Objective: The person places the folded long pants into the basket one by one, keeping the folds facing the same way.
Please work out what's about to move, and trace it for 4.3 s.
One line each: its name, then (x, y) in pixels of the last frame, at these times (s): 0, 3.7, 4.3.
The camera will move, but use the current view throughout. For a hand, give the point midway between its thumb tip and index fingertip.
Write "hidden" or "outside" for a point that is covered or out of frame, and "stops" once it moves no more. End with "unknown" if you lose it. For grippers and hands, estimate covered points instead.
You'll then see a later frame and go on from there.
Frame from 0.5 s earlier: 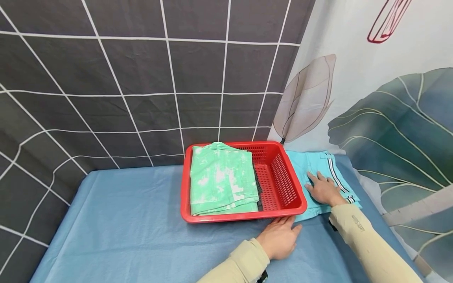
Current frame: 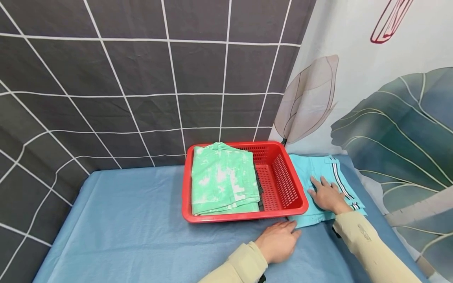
folded turquoise pants with striped waistband: (320, 188) (332, 218) (337, 223)
left hand: (304, 239) (305, 222) (310, 227)
right hand: (315, 186) (363, 212) (364, 218)

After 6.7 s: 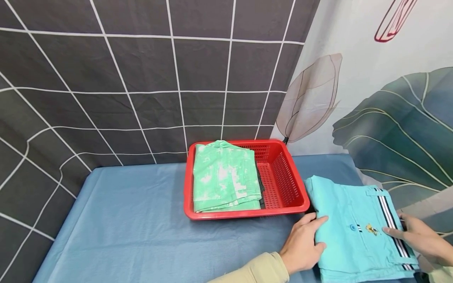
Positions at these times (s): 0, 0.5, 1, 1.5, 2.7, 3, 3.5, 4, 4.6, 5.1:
folded turquoise pants with striped waistband: (357, 229) (358, 225) (357, 221) (352, 216) (336, 207) (331, 204) (324, 201) (316, 199) (307, 195) (300, 192)
left hand: (332, 232) (334, 229) (331, 224) (325, 219) (311, 209) (306, 206) (296, 202) (287, 199) (277, 195) (268, 193)

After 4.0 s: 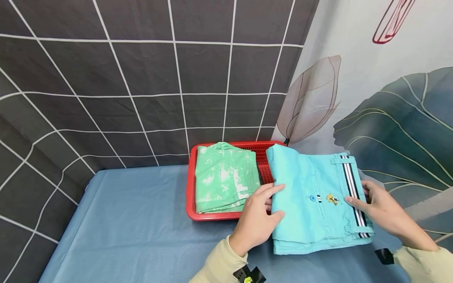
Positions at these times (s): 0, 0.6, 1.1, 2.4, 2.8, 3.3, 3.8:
folded turquoise pants with striped waistband: (317, 199) (308, 195) (301, 192) (279, 186) (271, 183) (262, 178) (256, 175)
left hand: (288, 199) (278, 195) (270, 193) (245, 185) (237, 182) (229, 176) (222, 172)
right hand: (354, 192) (345, 189) (336, 185) (314, 177) (307, 174) (297, 172) (290, 170)

